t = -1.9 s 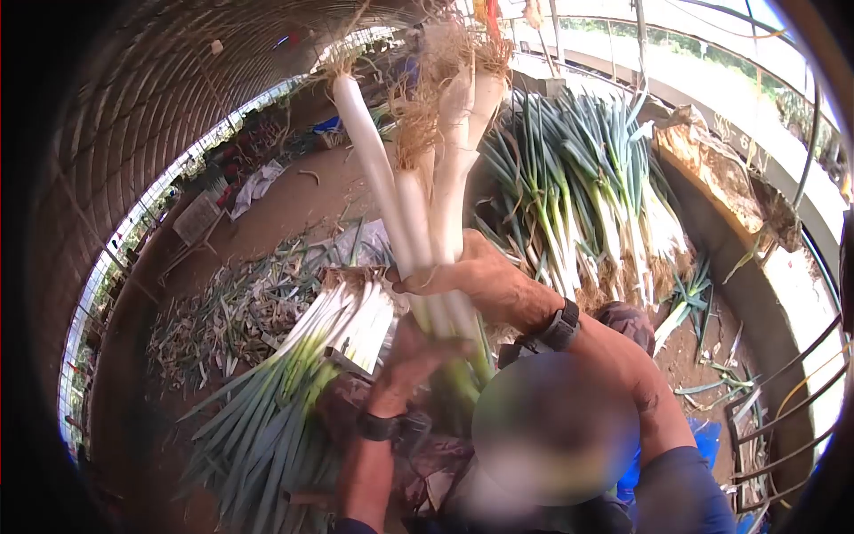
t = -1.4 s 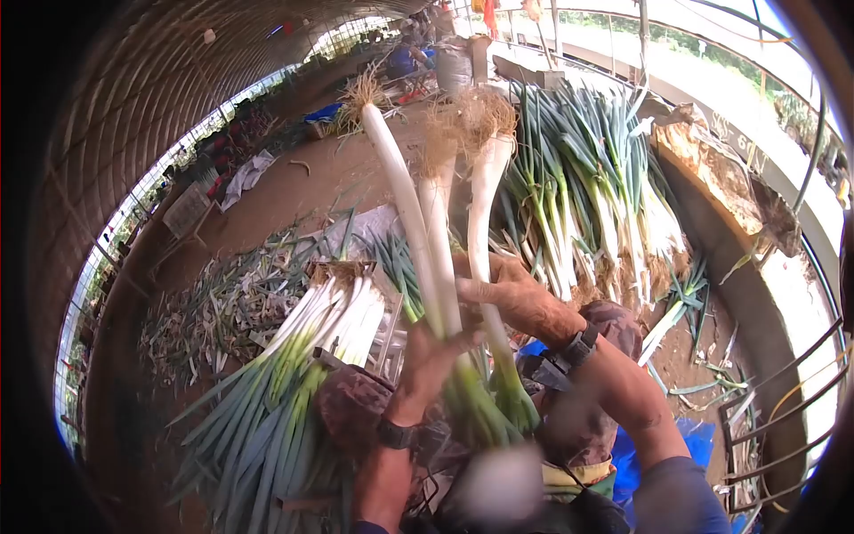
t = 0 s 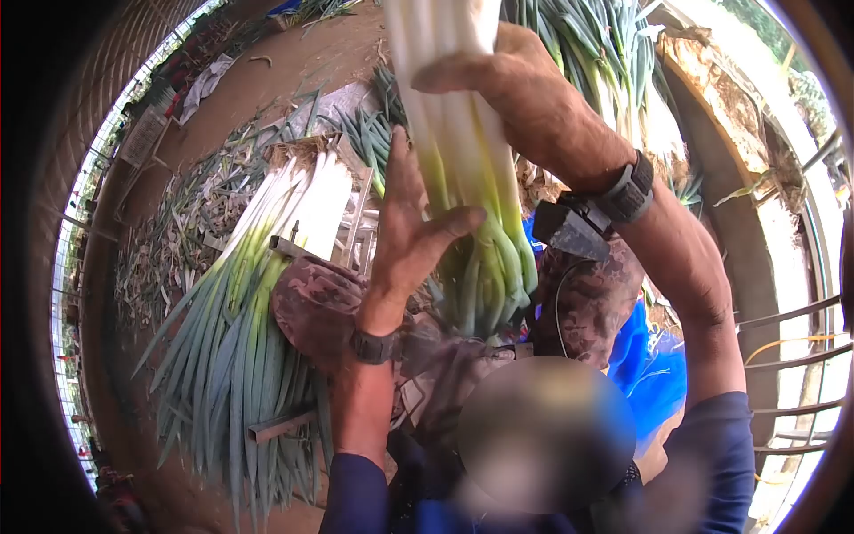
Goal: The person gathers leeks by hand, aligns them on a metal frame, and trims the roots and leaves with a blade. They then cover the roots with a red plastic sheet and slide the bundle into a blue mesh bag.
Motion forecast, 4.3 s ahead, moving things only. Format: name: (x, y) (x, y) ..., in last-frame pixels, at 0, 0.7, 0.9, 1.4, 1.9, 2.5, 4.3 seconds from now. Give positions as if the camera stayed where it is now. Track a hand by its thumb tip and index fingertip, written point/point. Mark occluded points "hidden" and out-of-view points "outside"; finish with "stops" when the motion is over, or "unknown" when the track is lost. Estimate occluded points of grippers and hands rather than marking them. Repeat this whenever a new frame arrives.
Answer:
bunch of several leeks: (467, 167) hidden hidden (186, 265) (117, 364) (133, 466) (248, 242)

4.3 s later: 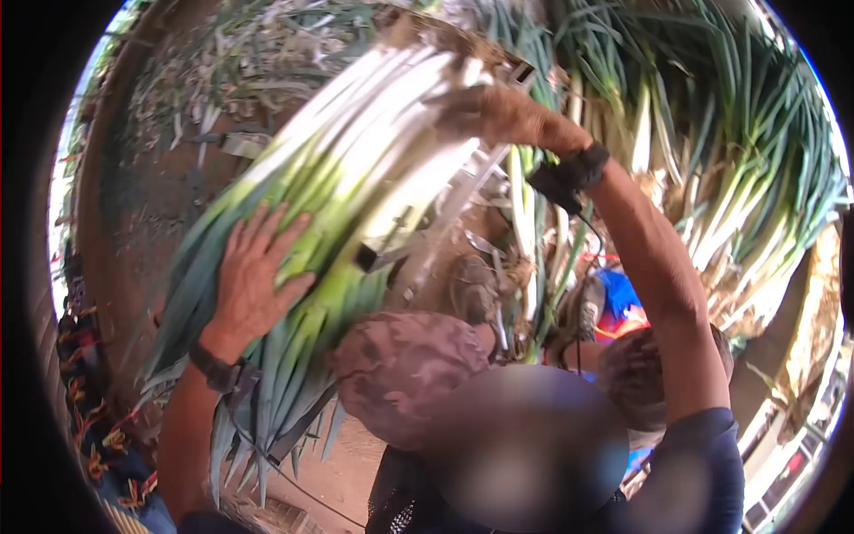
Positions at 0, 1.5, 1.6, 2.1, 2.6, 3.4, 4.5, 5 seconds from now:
pair of leeks: hidden (538, 193) (553, 184) (575, 302) (734, 364) (752, 326) hidden (251, 168)
left hand: (307, 277)/(303, 218) (306, 275)/(304, 214) (307, 277)/(301, 213) (592, 383)/(632, 361) outside (696, 530)/(740, 448) unknown
right hand: (467, 124)/(437, 95) (552, 298)/(548, 290) (583, 298)/(572, 289) (603, 502)/(599, 468) unknown

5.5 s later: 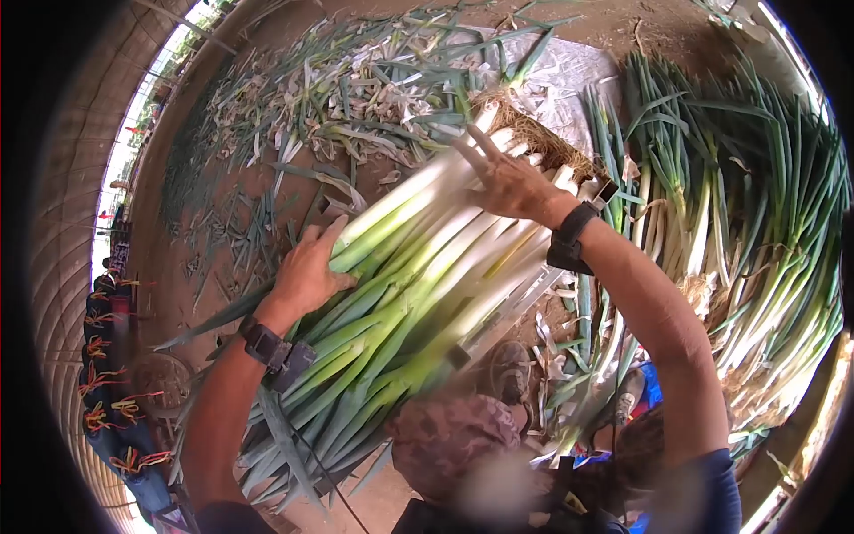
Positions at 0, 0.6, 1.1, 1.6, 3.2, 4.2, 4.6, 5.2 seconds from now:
pair of leeks: hidden hidden (610, 283) (619, 176) (659, 519) outside outside outside
left hand: (347, 282)/(338, 217) (314, 306)/(305, 252) (300, 302)/(300, 254) (304, 302)/(301, 255) outside/(654, 523) outside unknown
right hand: (453, 196)/(456, 138) (531, 180)/(513, 147) (596, 340)/(610, 337) (629, 251)/(639, 244) outside/(714, 524) unknown

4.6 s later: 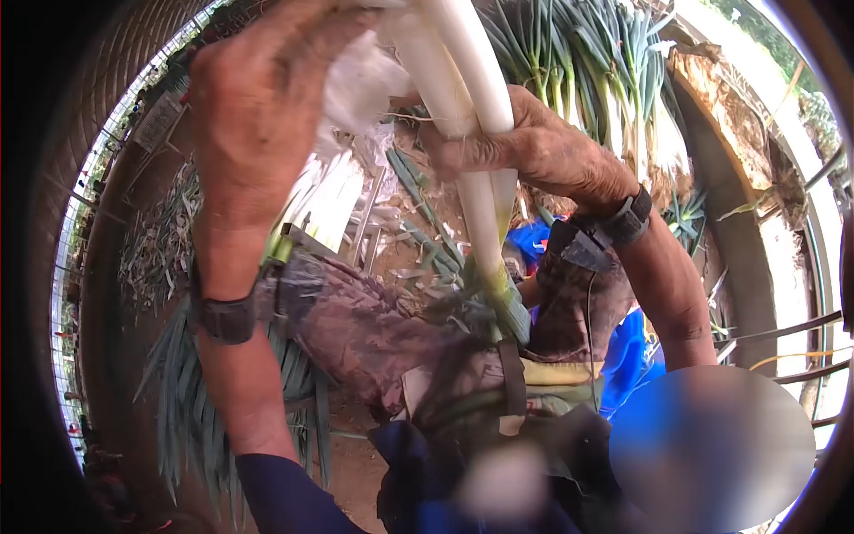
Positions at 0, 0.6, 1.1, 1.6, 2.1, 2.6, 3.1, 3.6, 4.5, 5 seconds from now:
pair of leeks: (487, 227) (473, 169) (520, 159) outside (148, 221) (228, 214) (234, 224) (252, 214) hidden hidden
left hand: (358, 33)/outside (499, 177)/(485, 148) (553, 170)/(510, 124) unknown
right hand: (439, 160)/(426, 137) outside outside unknown

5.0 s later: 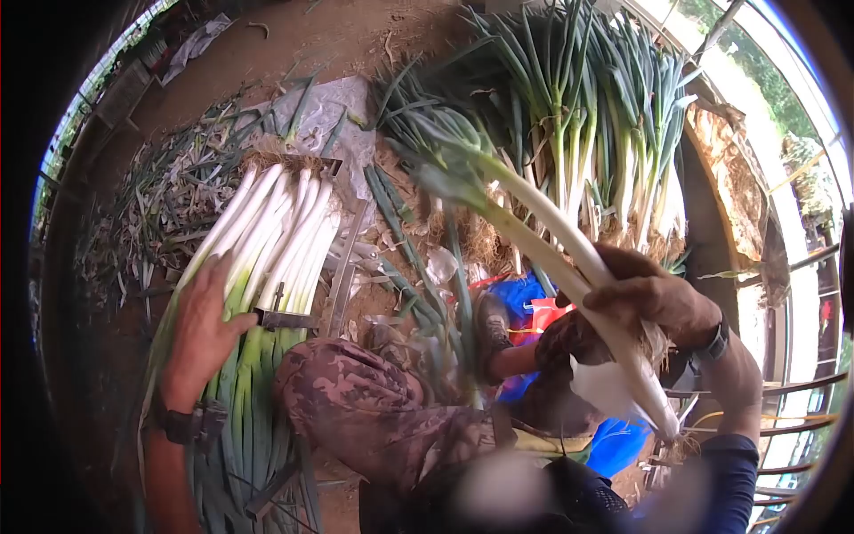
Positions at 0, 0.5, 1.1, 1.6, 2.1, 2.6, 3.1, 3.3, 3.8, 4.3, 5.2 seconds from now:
pair of leeks: (514, 207) (574, 361) (533, 287) (509, 299) (498, 316) (440, 317) hidden hidden (187, 393) (241, 289) (200, 305)
left hand: (246, 321)/(224, 252) (548, 350)/(554, 316) (510, 278)/(511, 256) (505, 286)/(504, 258) (509, 300)/(483, 255) (472, 321)/(447, 285) unknown
right hand: (597, 299)/(571, 278) (682, 317)/(610, 356) (586, 143)/(522, 122) (468, 234)/(462, 227) (515, 79)/(572, 31) (744, 29)/outside (499, 176)/(493, 108) (397, 202)/(370, 136) (346, 316)/(331, 287) (307, 181)/(308, 163) (259, 238)/(258, 210)

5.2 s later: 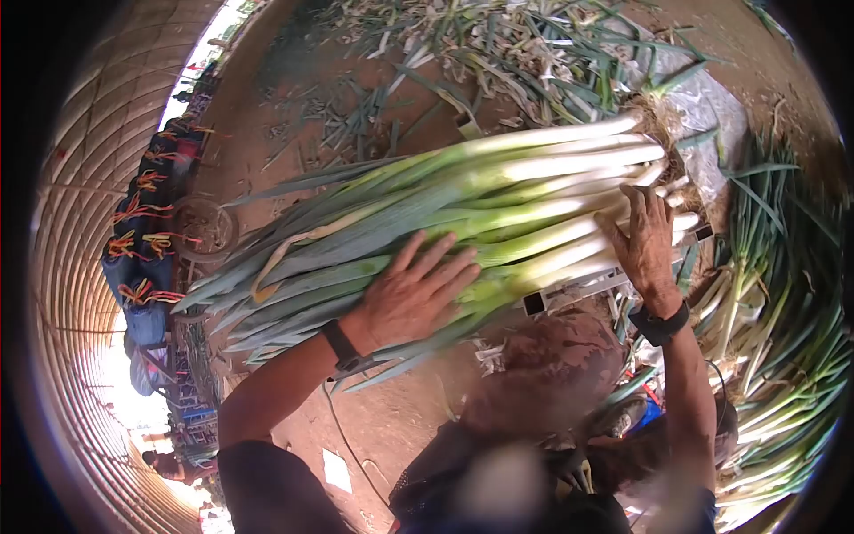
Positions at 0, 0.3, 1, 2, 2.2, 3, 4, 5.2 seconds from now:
single leek: hidden hidden hidden hidden (762, 288) (715, 283) (765, 308) (691, 506)
withered yellow leek leaf: (304, 238) (304, 238) (342, 217) hidden hidden hidden hidden hidden
left hand: (457, 308)/(473, 267) (454, 297)/(453, 242) (329, 224)/(337, 201) (486, 188)/(510, 165) (502, 193)/(530, 168) (506, 192)/(536, 170) (483, 183)/(527, 163) (697, 381)/(739, 368)
right hand: (600, 217)/(622, 188) (544, 232)/(548, 168) (543, 231)/(548, 172) (538, 229)/(550, 173) (558, 223)/(566, 174) (666, 320)/(662, 315) (710, 350)/(715, 341) (631, 520)/(615, 474)

